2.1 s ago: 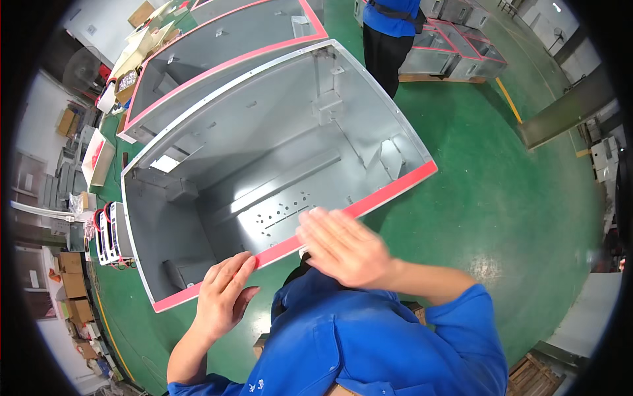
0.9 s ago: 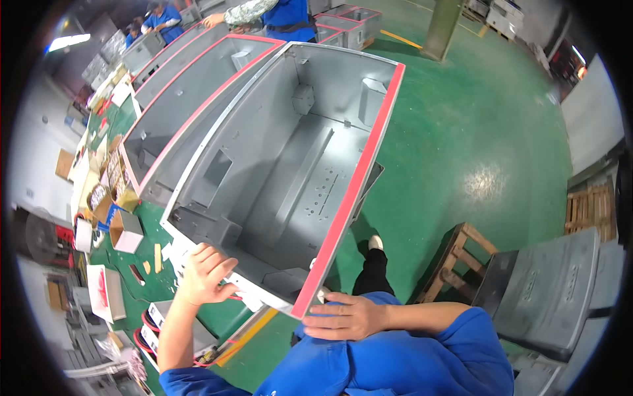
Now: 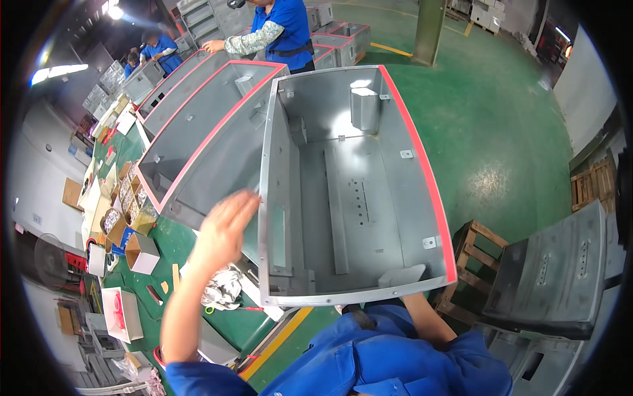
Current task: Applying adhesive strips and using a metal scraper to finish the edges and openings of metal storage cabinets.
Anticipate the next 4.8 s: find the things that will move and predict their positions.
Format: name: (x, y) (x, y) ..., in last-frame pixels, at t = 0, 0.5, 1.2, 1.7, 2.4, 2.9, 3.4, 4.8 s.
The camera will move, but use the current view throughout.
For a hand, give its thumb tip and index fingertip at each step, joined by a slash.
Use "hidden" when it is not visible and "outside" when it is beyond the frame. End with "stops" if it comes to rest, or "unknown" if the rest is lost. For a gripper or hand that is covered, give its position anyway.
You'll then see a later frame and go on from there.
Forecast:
gray metal cabinet shell: (346, 188) (379, 175) (352, 175) (320, 187) (296, 178) stops
long red adhesive strip: hidden hidden hidden hidden (220, 390) (231, 387) (268, 352) (346, 145)
left hand: (241, 226)/(257, 200) (312, 190)/(309, 185) (309, 227)/(310, 217) (366, 242)/(349, 218) (347, 336)/(343, 336) (234, 387)/(232, 390) (303, 365)/(297, 362) (248, 310)/(246, 309)
right hand: (402, 257)/(389, 258) (461, 212)/(450, 207) (434, 167)/(420, 166) (426, 152)/(412, 156) (375, 241)/(375, 249) (346, 307)/(348, 307) (298, 368)/(288, 366) (390, 76)/(392, 76)

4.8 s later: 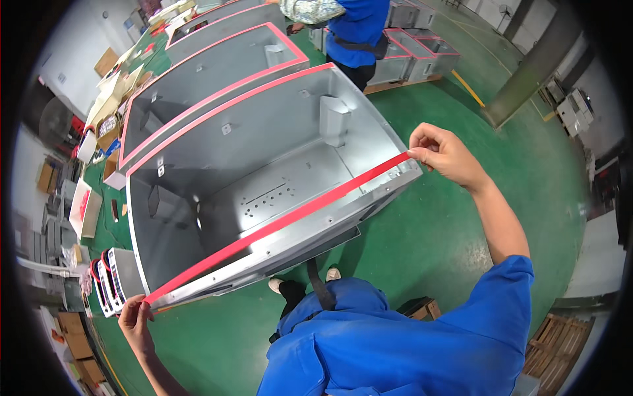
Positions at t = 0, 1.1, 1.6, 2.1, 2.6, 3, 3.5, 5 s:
long red adhesive strip: (282, 223) (298, 220) (296, 225) (295, 227) (297, 226) (298, 226) (299, 226) (296, 237)
right hand: (412, 153)/(416, 153) (410, 161)/(415, 161) (410, 166)/(414, 166) (408, 167)/(409, 168) (410, 168)/(411, 168) (410, 169)/(412, 168) (410, 169)/(412, 168) (416, 166)/(416, 160)

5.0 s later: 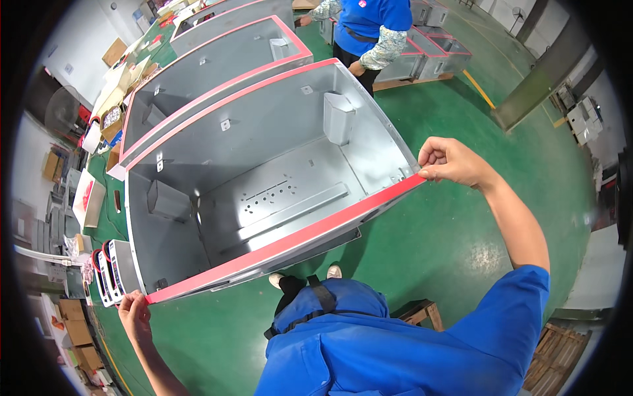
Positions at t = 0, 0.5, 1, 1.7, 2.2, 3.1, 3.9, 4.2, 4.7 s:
long red adhesive strip: (292, 241) (290, 246) (290, 248) (288, 247) (289, 245) (284, 246) (284, 246) (282, 242) (278, 241)
left hand: (138, 295)/(136, 300) (143, 296)/(140, 300) (145, 298)/(142, 302) (145, 299)/(142, 303) (147, 298)/(144, 301) (149, 295)/(145, 300) stops
right hand: (422, 172)/(423, 165) (420, 167)/(421, 166) (421, 166)/(421, 166) (391, 204)/(393, 179) (336, 243)/(330, 215) (341, 235)/(330, 213) (341, 237)/(332, 211) (297, 264)/(282, 237) (274, 269)/(253, 249)

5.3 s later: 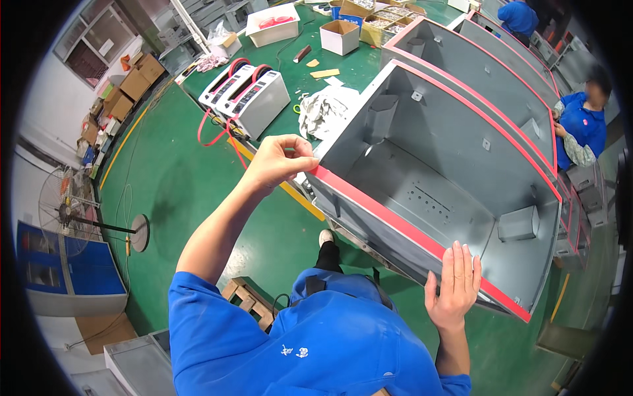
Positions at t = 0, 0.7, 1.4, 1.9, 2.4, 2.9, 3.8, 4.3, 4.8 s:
gray metal cabinet shell: (435, 193) (435, 193) (435, 193) (435, 193) (435, 193) (442, 193) (444, 210) (440, 214) (440, 214)
long red adhesive strip: (412, 235) (413, 234) (412, 234) (413, 234) (443, 292) stops
left hand: (316, 163)/(308, 160) (318, 164)/(309, 161) (318, 164)/(309, 164) (316, 167)/(311, 154) (304, 151)/(307, 146) (323, 164)/(338, 154) (337, 249)/(362, 246) (287, 217)/(299, 212) (233, 150)/(235, 146)
right hand: (437, 272)/(450, 251) (437, 272)/(451, 250) (437, 272)/(452, 250) (438, 272)/(451, 251) (402, 254)/(420, 231) (325, 207)/(343, 189) (518, 319)/(541, 309) (279, 242)/(291, 225) (247, 178)/(253, 170)

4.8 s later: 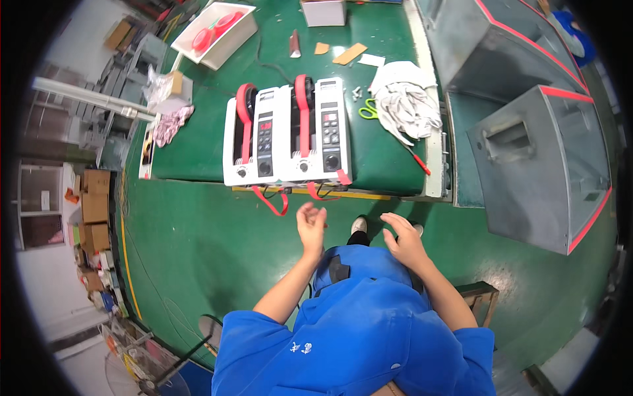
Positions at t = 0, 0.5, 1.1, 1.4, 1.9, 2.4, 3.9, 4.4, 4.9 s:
short red adhesive strip: (315, 193) (355, 232) (524, 239) (559, 197) (566, 179) (561, 176) (553, 176) stops
left hand: (324, 210)/(315, 203) (358, 244)/(357, 241) (487, 215)/(497, 208) (526, 131)/(526, 129) (535, 90)/(535, 89) (532, 85)/(530, 83) (527, 77)/(525, 74) stops
right hand: (386, 233)/(385, 218) (383, 244)/(383, 223) (545, 271)/(548, 268) (572, 259)/(575, 254) (573, 248)/(572, 249) (567, 248)/(565, 252) (559, 249)/(557, 252) stops

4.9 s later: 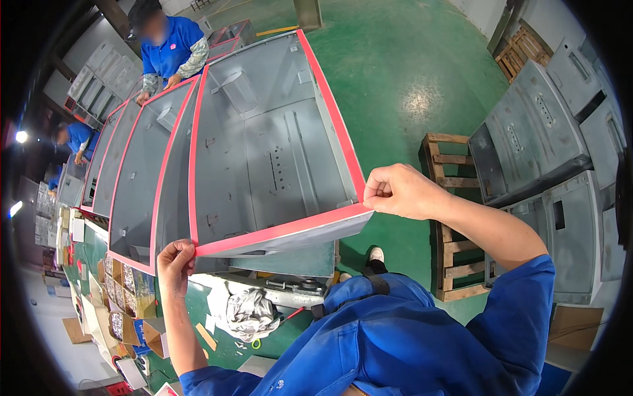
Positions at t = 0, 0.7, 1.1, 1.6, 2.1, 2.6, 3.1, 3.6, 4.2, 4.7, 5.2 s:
left hand: (190, 247)/(188, 250) (189, 247)/(188, 250) (188, 245)/(188, 249) (188, 245)/(187, 249) (190, 247)/(190, 249) (197, 241)/(198, 245) (203, 239)/(202, 242) (203, 241)/(202, 243) (197, 245)/(193, 247) stops
right hand: (370, 204)/(372, 198) (534, 378)/(551, 384) unknown

